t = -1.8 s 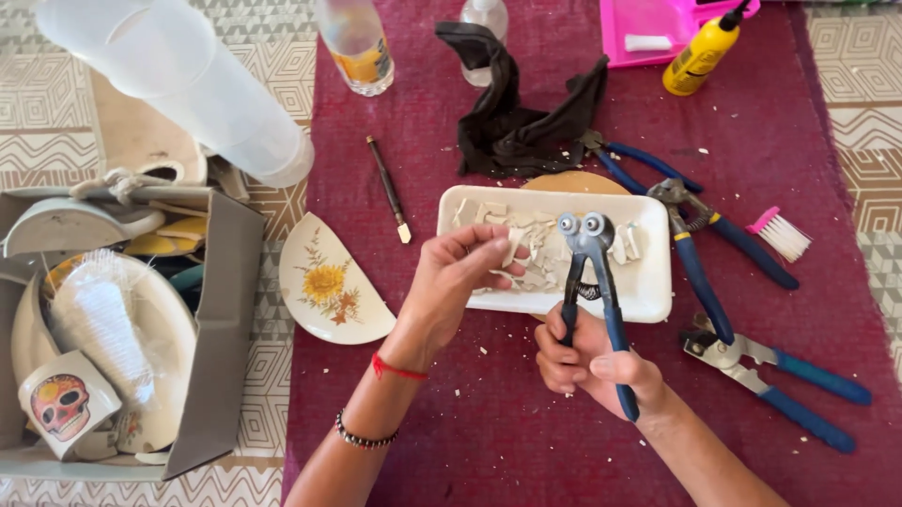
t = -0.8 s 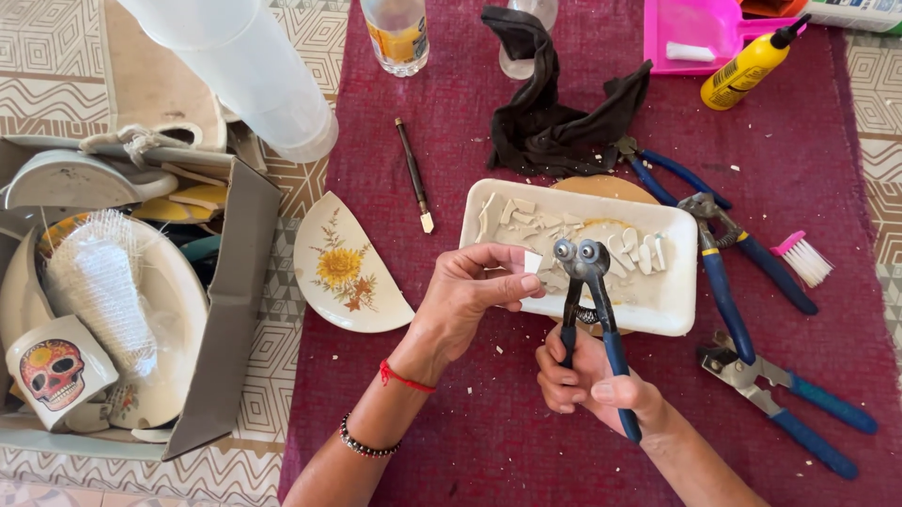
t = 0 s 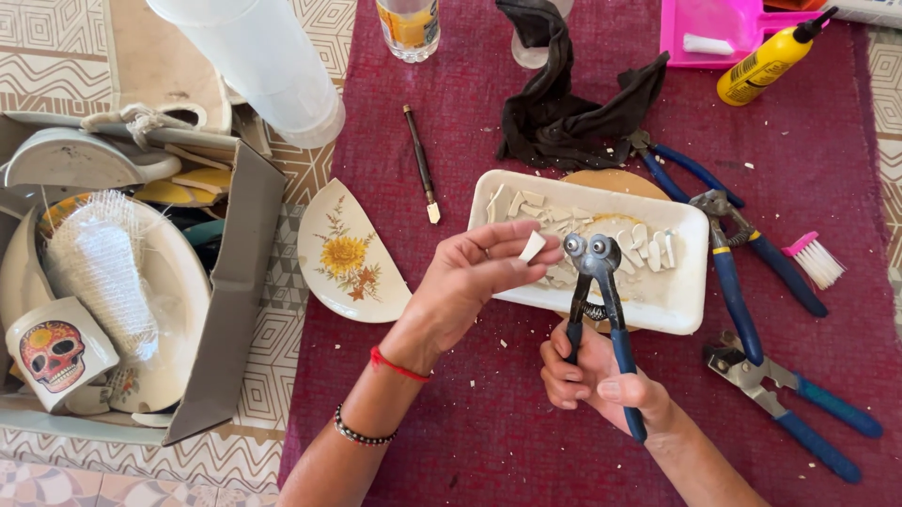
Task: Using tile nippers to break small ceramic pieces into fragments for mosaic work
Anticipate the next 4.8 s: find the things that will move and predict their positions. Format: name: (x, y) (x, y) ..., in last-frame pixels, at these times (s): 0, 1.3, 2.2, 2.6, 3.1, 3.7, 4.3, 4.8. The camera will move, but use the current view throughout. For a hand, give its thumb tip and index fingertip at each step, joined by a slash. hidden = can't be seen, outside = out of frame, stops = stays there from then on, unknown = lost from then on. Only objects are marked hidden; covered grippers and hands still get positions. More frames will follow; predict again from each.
wheeled tile nippers with blue handles: (598, 310) (582, 314) (575, 319) (568, 319) (562, 323) (563, 321) (559, 320) (566, 324)
small white ceramic shard: (533, 246) (541, 259) (524, 250) (523, 254) (519, 262) (523, 267) stops
left hand: (532, 271)/(540, 230) (539, 269)/(514, 201) (527, 254)/(525, 250) (528, 257)/(529, 240) (523, 253)/(522, 260) (521, 257)/(522, 262) (518, 259)/(515, 266) (520, 265)/(512, 267)
right hand: (599, 388)/(566, 358) (585, 391)/(559, 364) (577, 396)/(554, 368) (573, 397)/(547, 370) (577, 403)/(554, 378) (580, 395)/(560, 376) (570, 391)/(563, 375) (600, 396)/(560, 380)

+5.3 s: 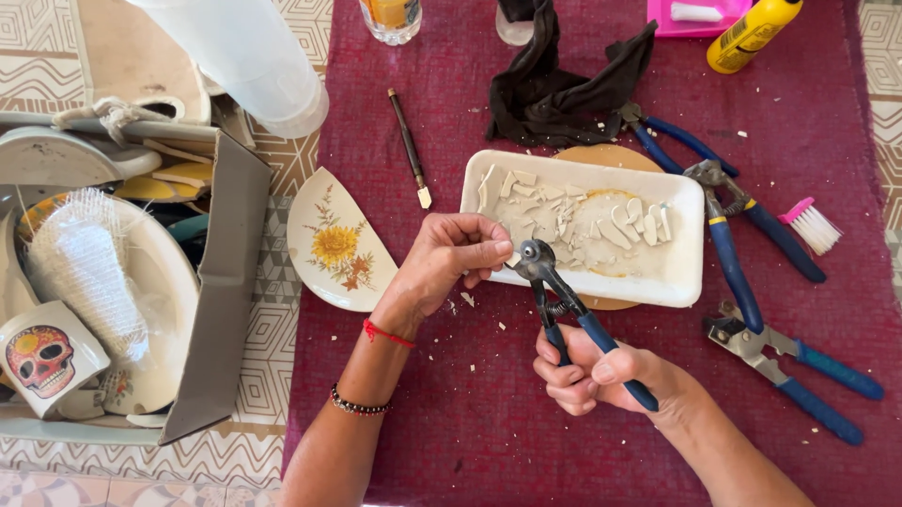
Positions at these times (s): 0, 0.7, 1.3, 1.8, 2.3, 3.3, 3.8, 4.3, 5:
right hand: (596, 377)/(560, 362) (593, 372)/(560, 359) (575, 372)/(554, 352) (591, 377)/(546, 352) (587, 380)/(542, 353) (580, 372)/(552, 361) (573, 373)/(555, 357) (562, 370)/(560, 359) (577, 376)/(559, 360)

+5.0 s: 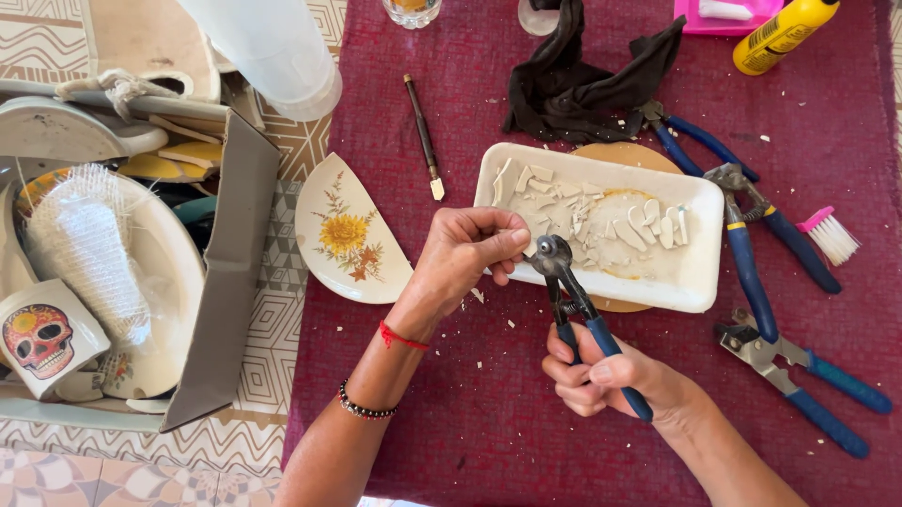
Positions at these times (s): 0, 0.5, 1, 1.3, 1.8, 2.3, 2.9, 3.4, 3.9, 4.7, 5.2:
wheeled tile nippers with blue handles: (569, 304) (569, 302) (579, 302) (577, 301) (576, 300) (575, 303) (593, 288) (589, 290) (582, 297) stops
small white ceramic shard: (528, 248) (528, 251) (543, 244) (541, 243) (543, 244) (544, 240) (545, 224) (530, 222) (546, 236) stops
left hand: (529, 236)/(528, 240) (529, 238)/(525, 243) (537, 237)/(529, 240) (536, 237)/(526, 239) (538, 235)/(527, 239) (537, 233)/(528, 238) (539, 237)/(542, 197) (537, 231)/(534, 211) (545, 251)/(543, 227) (545, 251)/(537, 235) (547, 251)/(541, 237)
right hand: (591, 378)/(572, 361) (580, 375)/(574, 362) (605, 378)/(570, 363) (595, 377)/(569, 361) (587, 379)/(569, 359) (589, 383)/(567, 363) (608, 360)/(580, 345) (602, 365)/(575, 345) (595, 381)/(556, 346) (586, 376)/(568, 354) (587, 377)/(566, 354)

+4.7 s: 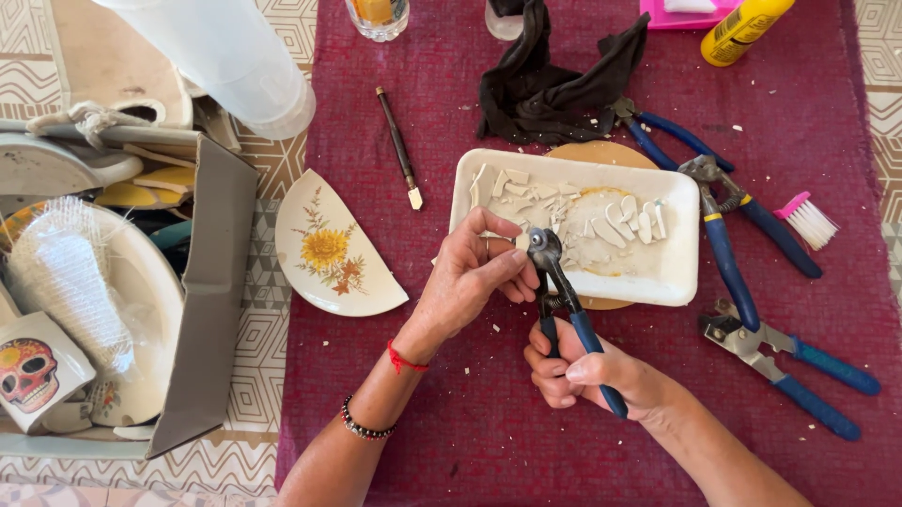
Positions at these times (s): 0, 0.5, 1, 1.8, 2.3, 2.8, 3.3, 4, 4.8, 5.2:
small white ceramic shard: (521, 241) (524, 243) (520, 242) (524, 243) (522, 230) (517, 229) (506, 223) (523, 236) (525, 240) (527, 243)
left hand: (522, 254)/(513, 239) (524, 254)/(517, 241) (520, 253)/(512, 242) (522, 252)/(520, 240) (523, 244)/(526, 210) (506, 231)/(526, 207) (511, 229)/(509, 212) (518, 244)/(515, 234) (525, 251)/(523, 228) (529, 254)/(524, 234)
right hand: (566, 376)/(550, 355) (566, 378)/(548, 355) (557, 374)/(548, 357) (578, 374)/(545, 359) (591, 358)/(555, 345) (587, 358)/(550, 344) (585, 360)/(551, 344) (580, 363)/(548, 341) (566, 377)/(541, 350) (564, 377)/(539, 352)

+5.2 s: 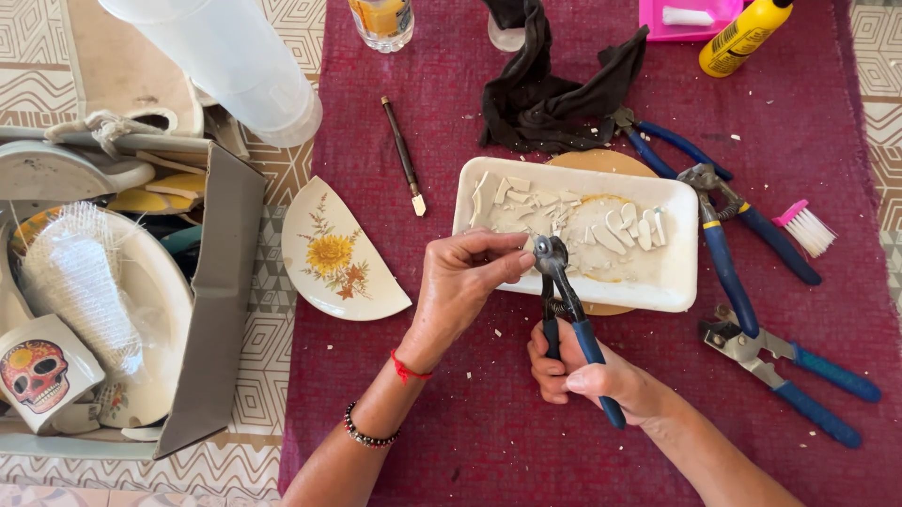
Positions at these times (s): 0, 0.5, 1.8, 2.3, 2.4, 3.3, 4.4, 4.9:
left hand: (531, 259)/(526, 239) (531, 257)/(527, 240) (525, 252)/(524, 235) (523, 251)/(524, 235) (524, 252)/(525, 235) (522, 251)/(527, 237) (515, 247)/(523, 240) (513, 248)/(521, 243)

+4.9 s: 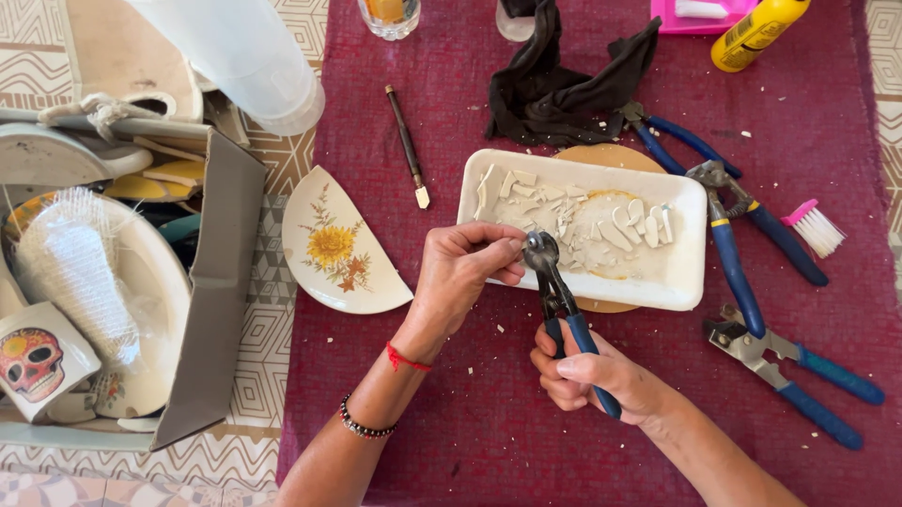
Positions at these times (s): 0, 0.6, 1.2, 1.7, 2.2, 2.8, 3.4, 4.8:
wheeled tile nippers with blue handles: (555, 300) (565, 292) (603, 280) (574, 302) (582, 282) (562, 301) (557, 305) (553, 303)
small white ceramic shard: (523, 248) (528, 237) (530, 236) (515, 238) (493, 235) (514, 248) (512, 250) (511, 242)
left hand: (517, 243)/(526, 238) (521, 240)/(530, 228) (497, 247)/(528, 213) (509, 253)/(514, 227) (500, 241)/(498, 239) (508, 231)/(506, 234) stops
right hand: (559, 368)/(555, 356) (579, 360)/(563, 350) (592, 350)/(575, 335) (555, 383)/(556, 349) (572, 358)/(562, 335) (590, 374)/(560, 357) (578, 386)/(554, 360) (571, 383)/(551, 357)

